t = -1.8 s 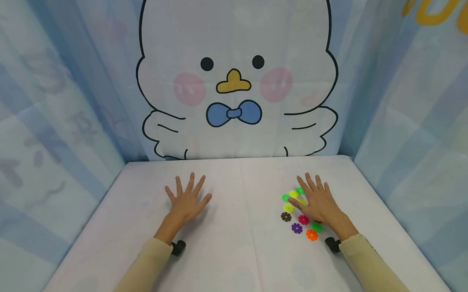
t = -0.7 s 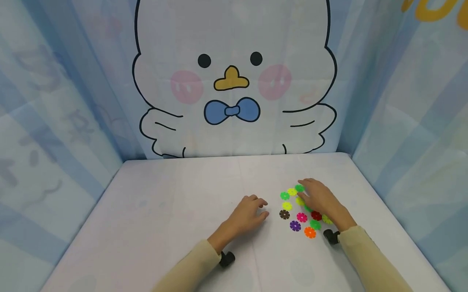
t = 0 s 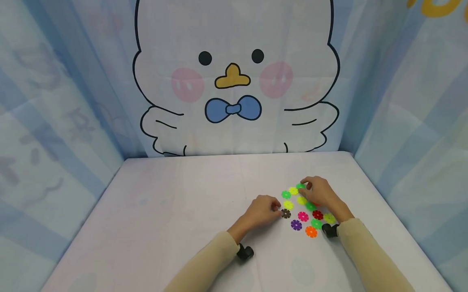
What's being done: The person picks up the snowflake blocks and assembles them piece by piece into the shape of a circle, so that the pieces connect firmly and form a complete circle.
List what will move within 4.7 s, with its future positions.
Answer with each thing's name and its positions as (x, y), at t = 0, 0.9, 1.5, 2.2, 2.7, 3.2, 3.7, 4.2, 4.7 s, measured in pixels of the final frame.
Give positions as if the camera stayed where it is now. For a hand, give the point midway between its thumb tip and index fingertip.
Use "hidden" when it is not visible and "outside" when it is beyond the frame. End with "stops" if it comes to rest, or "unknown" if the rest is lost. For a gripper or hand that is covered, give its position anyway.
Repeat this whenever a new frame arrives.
brown snowflake block: (286, 213) (288, 213) (284, 214) (253, 199) (241, 193) stops
green snowflake block: (300, 187) (301, 186) (303, 187) (288, 184) (263, 190) (247, 191) stops
left hand: (282, 210) (288, 212) (280, 214) (253, 199) (240, 194) stops
right hand: (300, 187) (301, 187) (304, 187) (291, 183) (265, 188) (251, 188) stops

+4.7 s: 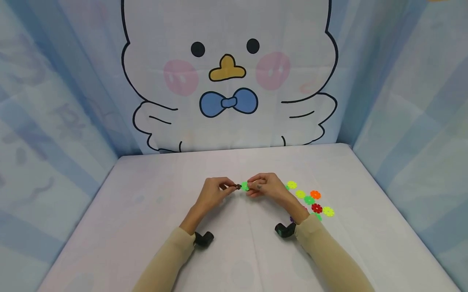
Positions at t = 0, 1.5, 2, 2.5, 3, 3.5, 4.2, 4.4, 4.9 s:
yellow snowflake block: (292, 185) (292, 185) (292, 185) (292, 185) (292, 185) (292, 185) (292, 185) (293, 184) (280, 186)
left hand: (237, 187) (240, 191) (240, 190) (245, 196) stops
right hand: (249, 183) (250, 190) (249, 190) (250, 188) (248, 191) (274, 181) (293, 184) (295, 183) (281, 184)

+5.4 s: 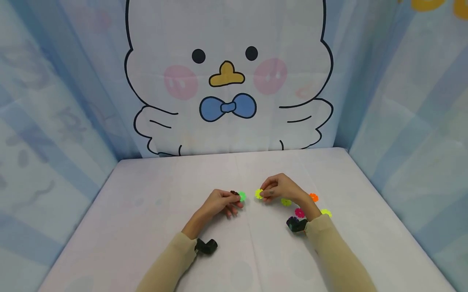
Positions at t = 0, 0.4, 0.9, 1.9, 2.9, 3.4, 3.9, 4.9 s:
yellow snowflake block: (260, 194) (251, 197) (250, 196) stops
right hand: (262, 192) (254, 196) (252, 196) (251, 196) (250, 195) (264, 187) (283, 190) (282, 189)

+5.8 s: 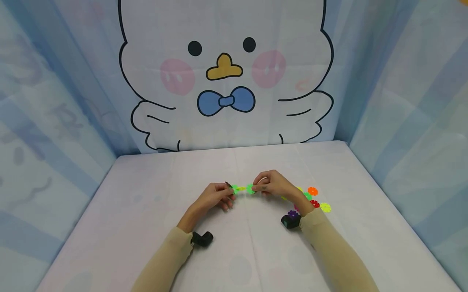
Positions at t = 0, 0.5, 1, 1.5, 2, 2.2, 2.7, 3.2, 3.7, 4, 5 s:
brown snowflake block: (229, 185) (229, 185) (228, 186) (228, 187) (228, 187) (228, 188) (230, 183) (230, 181) (232, 177) stops
green snowflake block: (251, 189) (247, 189) (246, 189) (247, 190) (246, 190) (247, 191) (247, 192) (245, 194) stops
right hand: (254, 187) (251, 187) (250, 186) (251, 187) (250, 188) (250, 189) (250, 189) (249, 189) (247, 190) (247, 192) (277, 186)

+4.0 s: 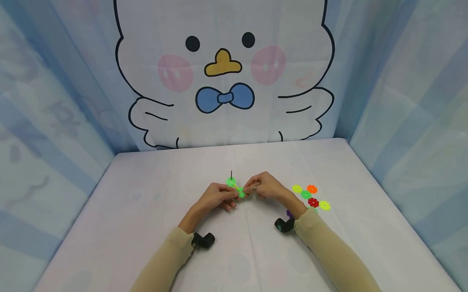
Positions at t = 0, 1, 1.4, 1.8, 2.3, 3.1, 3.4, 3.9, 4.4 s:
yellow snowflake block: hidden (284, 193) (284, 193) (284, 192) (284, 193) (260, 189) (253, 190) (248, 191) (247, 192)
right hand: (246, 190) (276, 184) (285, 192) (285, 192) (285, 191) (264, 188) (257, 189) (253, 191) (252, 192)

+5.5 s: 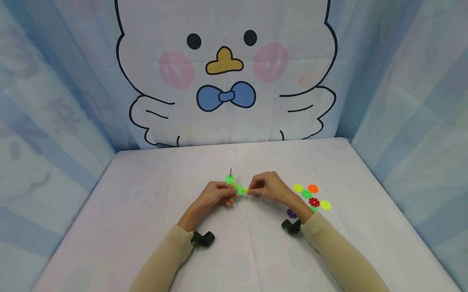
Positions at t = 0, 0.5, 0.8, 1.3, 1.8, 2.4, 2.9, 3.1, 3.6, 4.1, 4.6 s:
yellow snowflake block: (298, 188) (298, 188) (298, 188) (298, 188) (297, 187) (297, 186) (280, 186) (271, 187) (257, 191) (254, 193) (253, 193)
right hand: (250, 193) (251, 191) (265, 187) (296, 185) (298, 187) (298, 185) (282, 184) (274, 185) (259, 190) stops

